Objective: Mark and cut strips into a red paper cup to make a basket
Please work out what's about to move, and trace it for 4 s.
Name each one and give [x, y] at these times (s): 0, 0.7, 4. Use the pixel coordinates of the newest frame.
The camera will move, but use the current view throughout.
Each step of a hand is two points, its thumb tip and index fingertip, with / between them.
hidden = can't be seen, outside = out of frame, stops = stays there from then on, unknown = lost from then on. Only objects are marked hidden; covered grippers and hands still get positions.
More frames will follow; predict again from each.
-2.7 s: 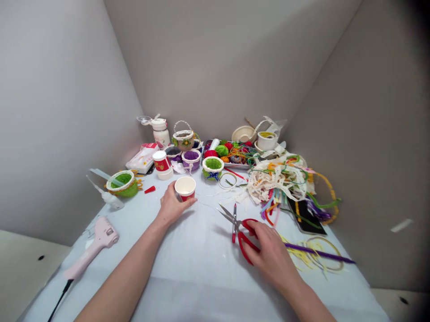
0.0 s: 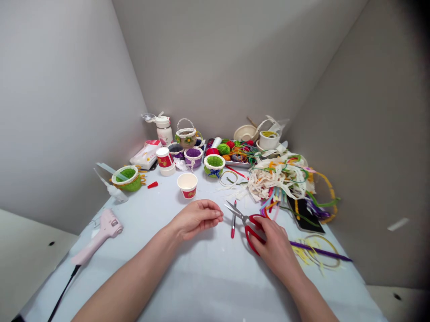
left hand: [224, 214]/[218, 210] [224, 241]/[217, 229] outside

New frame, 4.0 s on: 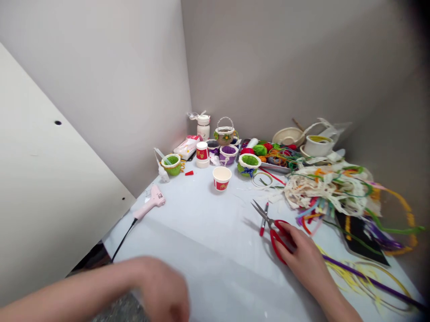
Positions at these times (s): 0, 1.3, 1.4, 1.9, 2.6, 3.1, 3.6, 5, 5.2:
red paper cup: [222, 179] [257, 181] [255, 181] [247, 182] [246, 182] [240, 181] [238, 178] [247, 187] [247, 188]
red-handled scissors: [275, 233] [299, 235] [297, 240] [286, 240] [285, 242] [266, 236] [259, 232] [263, 235] [263, 236]
left hand: [197, 292]/[197, 288] [250, 170]/[255, 169] [248, 170]/[253, 169] [242, 174]/[245, 172] [243, 174]/[246, 172] [241, 172]/[242, 173] [236, 168]/[241, 169] [246, 181]/[251, 176] [246, 181]/[251, 176]
right hand: [276, 237]/[276, 224] [287, 233]/[287, 229] [288, 241]/[284, 230] [285, 248]/[274, 239] [281, 244]/[270, 246] [258, 231]/[258, 241] [253, 226]/[254, 242] [254, 225]/[259, 243] [254, 225]/[259, 243]

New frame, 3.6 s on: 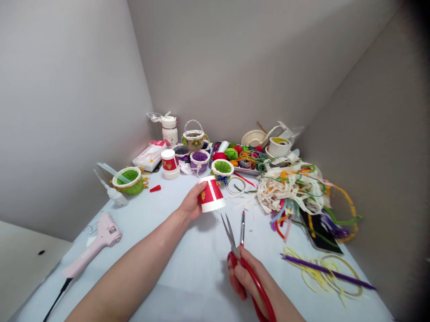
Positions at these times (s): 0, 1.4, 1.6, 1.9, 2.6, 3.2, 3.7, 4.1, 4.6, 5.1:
red paper cup: [211, 194] [221, 206] [222, 207] [222, 207] [222, 206] [213, 194] [214, 191] [214, 192] [214, 192] [211, 195]
red-handled scissors: [240, 264] [245, 265] [245, 265] [246, 265] [246, 265] [245, 264] [231, 266] stops
left hand: [208, 182]/[213, 180] [220, 196]/[225, 188] [220, 197]/[225, 188] [221, 197]/[227, 188] [219, 197]/[226, 186] [205, 181]/[214, 180] stops
right hand: [233, 261]/[235, 275] [233, 256]/[240, 273] [234, 256]/[240, 273] [233, 256]/[240, 272] [233, 256]/[241, 273] [231, 261]/[240, 273] [227, 271]/[233, 264] stops

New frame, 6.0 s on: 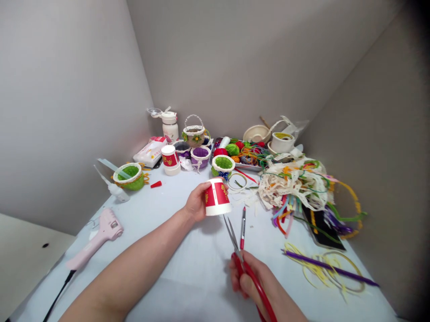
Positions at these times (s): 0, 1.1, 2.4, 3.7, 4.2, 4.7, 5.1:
red paper cup: [217, 197] [221, 188] [262, 211] [254, 213] stops
red-handled scissors: [243, 263] [232, 259] [224, 256] stops
left hand: [212, 183]/[222, 179] [207, 175]/[216, 174] [251, 222]/[244, 208] [247, 213]/[242, 209] [244, 210]/[247, 213] [245, 212]/[251, 213] [244, 211]/[253, 210]
right hand: [239, 270]/[231, 273] [235, 266]/[235, 253] [254, 220]/[256, 205] [253, 241]/[254, 224] [257, 243]/[259, 224] [260, 244]/[265, 223] [265, 245]/[273, 224]

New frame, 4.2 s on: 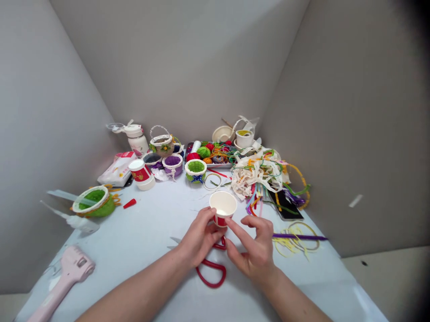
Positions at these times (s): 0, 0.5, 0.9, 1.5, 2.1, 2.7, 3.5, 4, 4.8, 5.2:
red paper cup: [223, 207] [224, 208] [224, 208] [224, 211] [225, 213] [226, 218] [227, 225] [227, 229] [227, 235] [228, 243]
left hand: [216, 208]/[220, 210] [217, 210]/[224, 209] [215, 209]/[224, 206] [214, 210]/[226, 208] [214, 212]/[230, 211] [214, 215]/[231, 217] [212, 218]/[232, 219] [211, 221]/[233, 220] [212, 223]/[232, 217] [215, 229]/[234, 219]
right hand: [230, 235]/[227, 218] [233, 235]/[230, 216] [236, 235]/[236, 215] [240, 237]/[240, 216] [243, 240]/[242, 218] [244, 246]/[239, 224] [250, 256]/[239, 231] [256, 256]/[244, 230] [257, 261]/[241, 236] [264, 269]/[242, 243]

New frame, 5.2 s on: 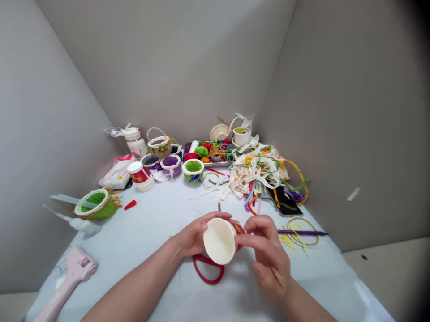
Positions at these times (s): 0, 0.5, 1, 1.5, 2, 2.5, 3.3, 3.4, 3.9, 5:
red paper cup: [222, 240] [223, 246] [225, 251] [227, 257] [230, 256] [228, 248] [232, 217] [224, 206] [185, 183] [186, 195]
red-handled scissors: [204, 258] [204, 258] [204, 258] [204, 258] [204, 258] [204, 258] [204, 258] [204, 258] [200, 259] [223, 247]
left hand: [210, 227]/[230, 217] [213, 233]/[232, 219] [215, 239]/[233, 221] [218, 247]/[234, 225] [224, 255]/[236, 226] [218, 243]/[231, 217] [215, 217]/[221, 206] [208, 207]/[214, 199] [172, 180]/[174, 179] [173, 182]/[184, 179]
right hand: [255, 264]/[235, 239] [256, 261]/[236, 243] [257, 256]/[236, 245] [255, 256]/[234, 248] [254, 259]/[233, 251] [246, 226]/[234, 218] [222, 232]/[228, 204] [220, 232]/[228, 202] [212, 269]/[202, 250] [224, 255]/[215, 251]

